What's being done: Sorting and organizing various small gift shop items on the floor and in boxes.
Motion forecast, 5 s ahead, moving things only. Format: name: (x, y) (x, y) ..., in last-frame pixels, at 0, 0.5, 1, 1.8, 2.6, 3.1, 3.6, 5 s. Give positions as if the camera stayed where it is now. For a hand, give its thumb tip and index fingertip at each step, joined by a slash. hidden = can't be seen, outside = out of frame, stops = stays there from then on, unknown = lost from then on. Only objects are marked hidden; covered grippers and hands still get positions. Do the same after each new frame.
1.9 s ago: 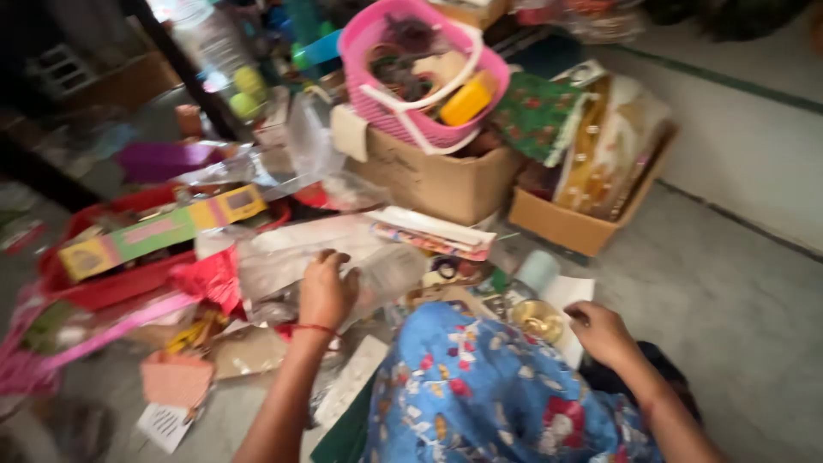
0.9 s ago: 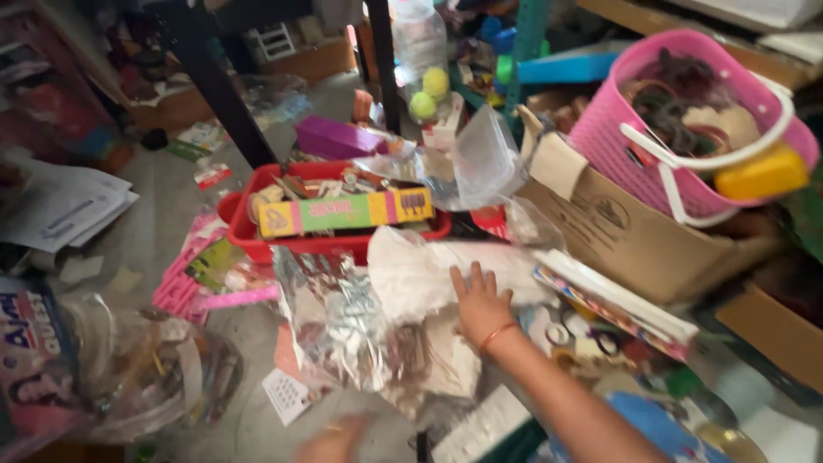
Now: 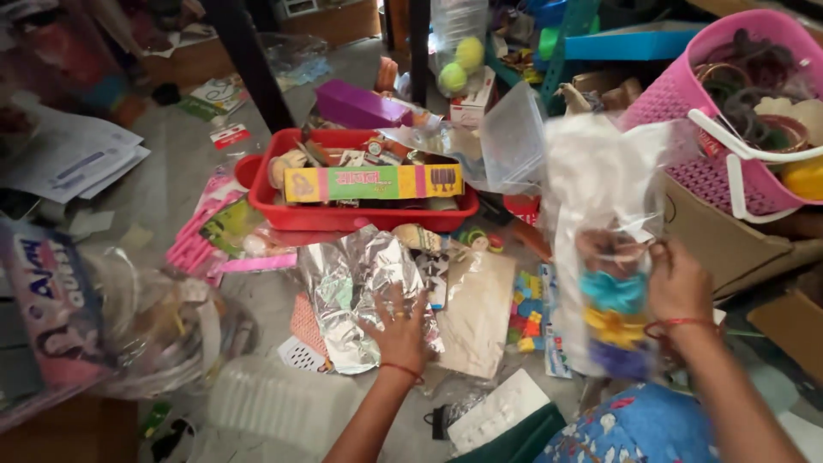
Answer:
silver and red foil wrapper: (360, 293) (339, 281) (305, 332) (279, 319) (279, 319) (279, 319) hidden hidden
packet of flower hair clips: (607, 251) (575, 285) (575, 285) (575, 285) (575, 285) (564, 273) (478, 307) (431, 344)
gold ornament set packet: (478, 311) (478, 311) (488, 249) (418, 275) (497, 337) (492, 366) (318, 220) (336, 246)
gold ornament set packet: hidden hidden (420, 337) (671, 196) (430, 343) (416, 358) (209, 277) (197, 262)
long flat white box: (627, 314) (627, 314) (627, 314) (627, 314) (627, 314) (627, 314) (627, 314) (506, 354)
left hand: (432, 350)/(423, 293) (363, 304)/(366, 283) (351, 399)/(338, 378) (329, 313)/(333, 305) (386, 335)/(400, 333) (374, 383)/(391, 364) (198, 346)/(198, 316) (189, 309)/(204, 283)
right hand: (657, 246)/(655, 243) (510, 327)/(510, 313) (624, 223)/(623, 227) (662, 285)/(680, 271) (469, 405)/(461, 400) (551, 318)/(598, 298) (503, 336)/(499, 321) (449, 386)/(456, 375)

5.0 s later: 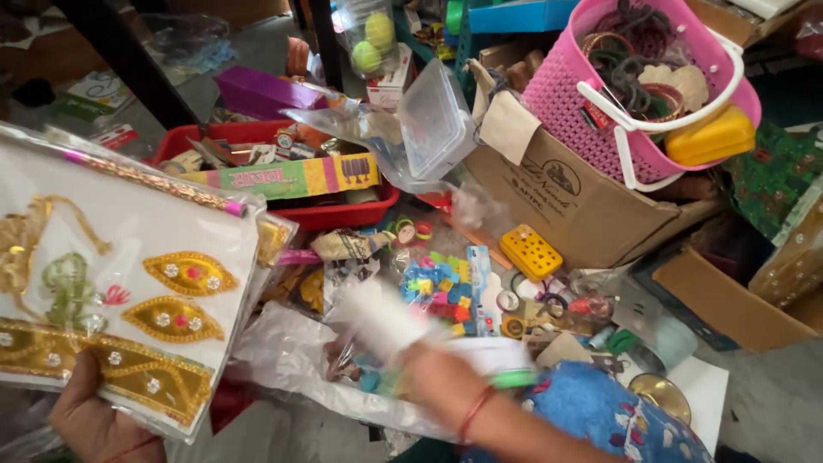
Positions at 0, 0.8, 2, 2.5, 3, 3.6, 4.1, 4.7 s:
gold ornament set packet: (116, 283) (224, 318) (276, 337) (306, 280) outside outside (812, 272) (814, 291)
packet of colourful toy blocks: (444, 289) (425, 285) (330, 367) (364, 327) outside outside outside outside
small open cardboard box: (746, 283) (746, 283) (746, 283) (746, 283) (746, 283) (746, 283) (746, 283) (746, 308)
left hand: (81, 350)/(101, 314) (171, 352)/(186, 333) unknown
right hand: (407, 381)/(414, 367) (440, 315)/(435, 273) (397, 362)/(418, 351) (462, 355)/(451, 309) outside outside outside outside

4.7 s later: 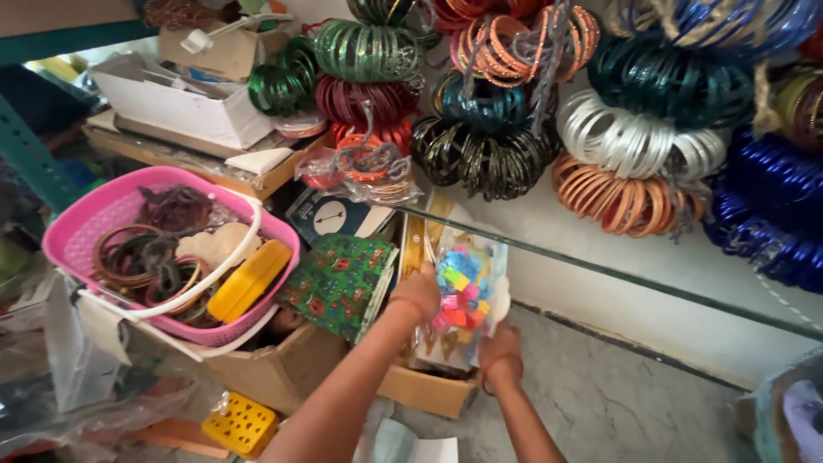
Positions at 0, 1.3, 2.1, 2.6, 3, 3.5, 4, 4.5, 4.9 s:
gold ornament set packet: (437, 337) (666, 382) hidden hidden hidden hidden hidden hidden hidden
packet of colourful toy blocks: (465, 286) (727, 389) stops
small open cardboard box: (435, 360) (671, 394) (652, 400) stops
dark navy cloth: hidden outside (513, 434) (451, 321) (418, 259) (443, 277) (518, 299) (433, 303) (462, 336)
newspaper sheet: hidden (356, 362) (341, 396) hidden hidden hidden hidden (330, 453) outside
left hand: (428, 291)/(423, 275) (567, 359)/(562, 330) (350, 440)/(350, 437) unknown

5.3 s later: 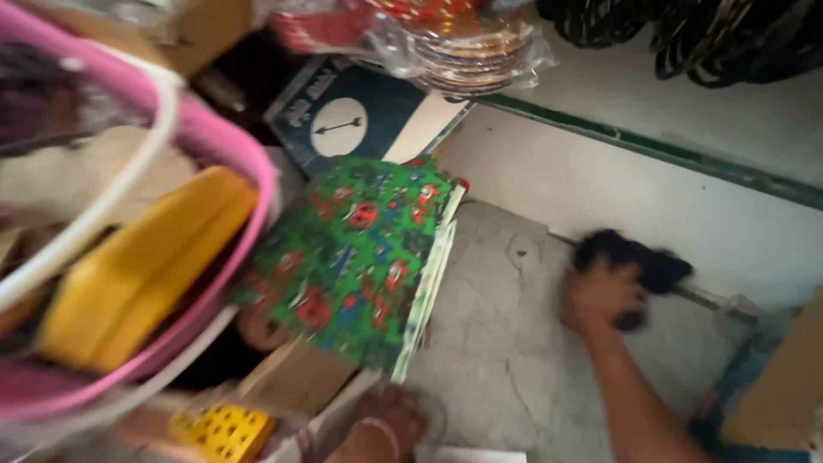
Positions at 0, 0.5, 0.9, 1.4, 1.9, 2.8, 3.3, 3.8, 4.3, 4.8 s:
small open cardboard box: (782, 379) (782, 379) (782, 379) (782, 379) (782, 379) (782, 379) (782, 379) (782, 379) (782, 379) outside
dark navy cloth: (628, 268) (415, 288) (433, 332) (518, 450) (443, 412) outside stops
newspaper sheet: (328, 422) outside outside outside outside stops
pale blue cup: outside outside outside outside outside outside (298, 420) (663, 391) (816, 371) outside
right hand: (571, 271)/(607, 264) (389, 323)/(379, 306) (467, 378)/(482, 352) outside/(474, 459) (449, 455)/(470, 427) outside outside outside outside outside

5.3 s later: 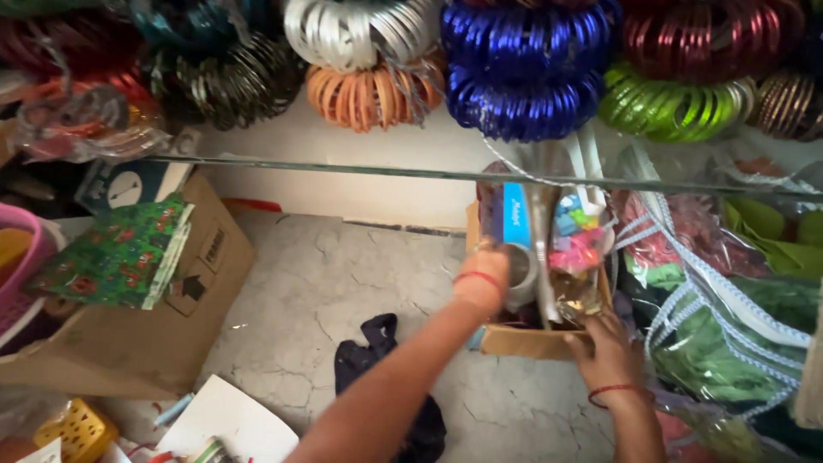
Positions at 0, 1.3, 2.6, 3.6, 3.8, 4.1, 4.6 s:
dark navy cloth: (379, 373) (404, 407) (453, 385) stops
thin metal bangle: hidden hidden (300, 354) (445, 168) (460, 131) stops
white paper sheet: (231, 422) (231, 422) (231, 422) (231, 422) (231, 422) (231, 422) (262, 392)
left hand: (495, 275)/(497, 259) (396, 332)/(403, 322) (252, 387)/(255, 371) (278, 371)/(277, 359) (272, 363)/(268, 354) (204, 397)/(196, 377) outside/(133, 462)
right hand: (575, 340)/(582, 316) (492, 354)/(501, 342) (298, 365)/(294, 365) (399, 176)/(399, 179) (413, 176)/(413, 150) (358, 395)/(367, 382) (315, 362)/(313, 342)

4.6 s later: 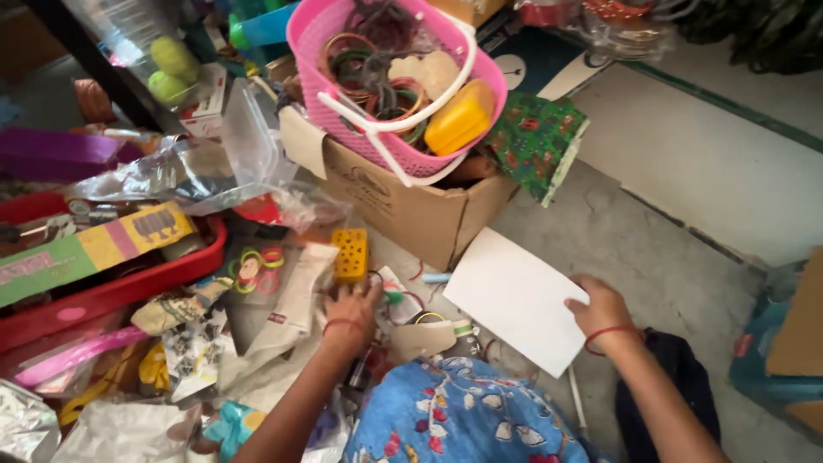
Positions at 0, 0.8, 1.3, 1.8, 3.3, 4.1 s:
white paper sheet: (517, 300) (536, 328) stops
flat beige card pack: (424, 340) (423, 340) (452, 353) (484, 366) (455, 394) (437, 425)
left hand: (372, 316)/(381, 287) (400, 365)/(392, 350) (384, 377)/(377, 366) (448, 288)/(437, 276) (388, 387)/(395, 369) (412, 402)/(422, 395)
right hand: (559, 300)/(563, 281) (457, 353)/(460, 349) (491, 354)/(492, 345) (525, 378)/(521, 375) (476, 347)/(476, 343) (467, 436)/(466, 431)

